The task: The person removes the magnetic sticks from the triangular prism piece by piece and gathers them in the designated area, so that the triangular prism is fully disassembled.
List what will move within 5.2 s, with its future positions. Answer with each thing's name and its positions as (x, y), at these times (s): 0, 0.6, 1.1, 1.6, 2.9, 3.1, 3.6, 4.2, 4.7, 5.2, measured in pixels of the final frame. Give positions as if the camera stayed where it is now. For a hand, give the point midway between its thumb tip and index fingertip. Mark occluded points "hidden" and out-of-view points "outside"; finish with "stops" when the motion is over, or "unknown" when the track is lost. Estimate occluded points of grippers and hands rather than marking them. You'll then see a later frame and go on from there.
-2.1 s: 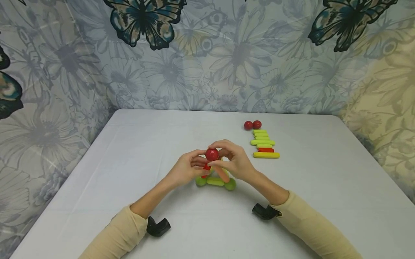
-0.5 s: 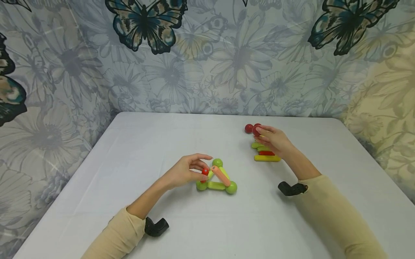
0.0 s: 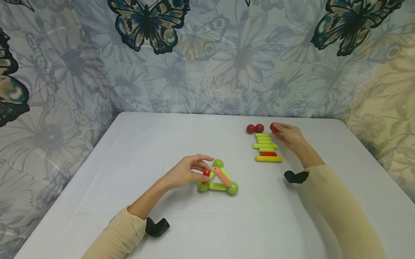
long pink magnetic stick: (222, 177) (222, 177) (222, 177) (222, 177) (222, 177) (222, 177) (222, 177) (222, 177) (223, 173) (226, 167)
green magnetic ball: (232, 189) (232, 189) (232, 189) (232, 189) (232, 189) (232, 189) (232, 189) (232, 189) (232, 184) (232, 180)
right hand: (282, 124) (280, 126) (276, 126) (278, 125) (274, 116) (258, 125) (232, 170) (226, 182) (227, 177) (230, 170)

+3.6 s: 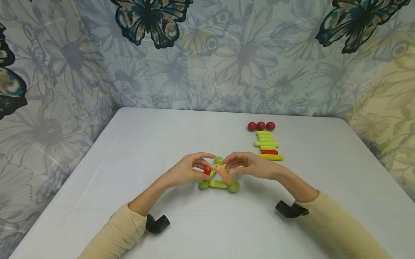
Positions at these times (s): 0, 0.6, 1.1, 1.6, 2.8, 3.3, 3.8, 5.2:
long pink magnetic stick: (224, 175) (223, 175) (224, 170) (227, 165) (250, 153) (265, 160) (267, 165) (271, 162)
green magnetic ball: (233, 186) (233, 186) (233, 182) (233, 177) stops
right hand: (233, 168) (227, 179) (228, 174) (231, 168) (253, 150) (271, 154) (278, 162) (291, 161)

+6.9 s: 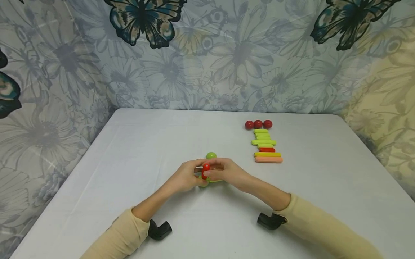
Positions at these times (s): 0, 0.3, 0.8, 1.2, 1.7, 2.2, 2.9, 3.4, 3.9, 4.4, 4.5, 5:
short red magnetic stick: (206, 171) (207, 170) (211, 169) (231, 165) (260, 165) (268, 168) (270, 165) stops
right hand: (209, 170) (209, 169) (215, 165) (237, 161) (267, 162) (277, 165) (279, 165) (282, 164) (273, 160) (243, 173) (241, 173) (233, 174)

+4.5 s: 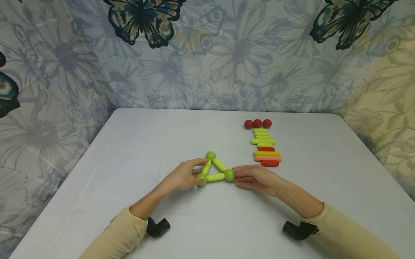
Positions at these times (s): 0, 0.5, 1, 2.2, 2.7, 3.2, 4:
green magnetic ball: (230, 176) (228, 176) (229, 177) (241, 165) (249, 154) (266, 139) (281, 129)
right hand: (241, 172) (232, 174) (231, 174) (242, 159) (254, 151) (274, 136) (290, 126)

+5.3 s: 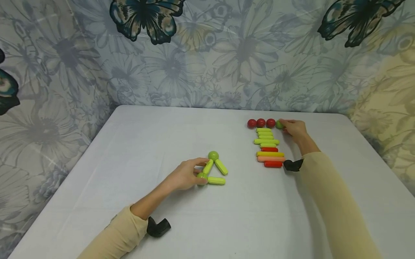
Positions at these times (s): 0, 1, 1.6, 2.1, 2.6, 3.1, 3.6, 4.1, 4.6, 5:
right hand: (290, 121) (296, 117) (299, 109) (268, 126) (245, 146) (231, 158) (230, 159) (227, 161) (224, 164) (224, 164)

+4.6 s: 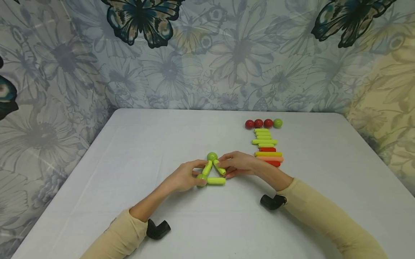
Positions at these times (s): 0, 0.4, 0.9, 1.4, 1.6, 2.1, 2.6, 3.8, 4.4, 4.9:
short lime-green magnetic stick: (220, 168) (221, 168) (224, 166) (239, 163) (247, 167) (256, 177) (262, 179) (272, 169) stops
right hand: (222, 165) (223, 165) (226, 163) (243, 159) (251, 162) (263, 174) (270, 177) (282, 169) (285, 166) (287, 163)

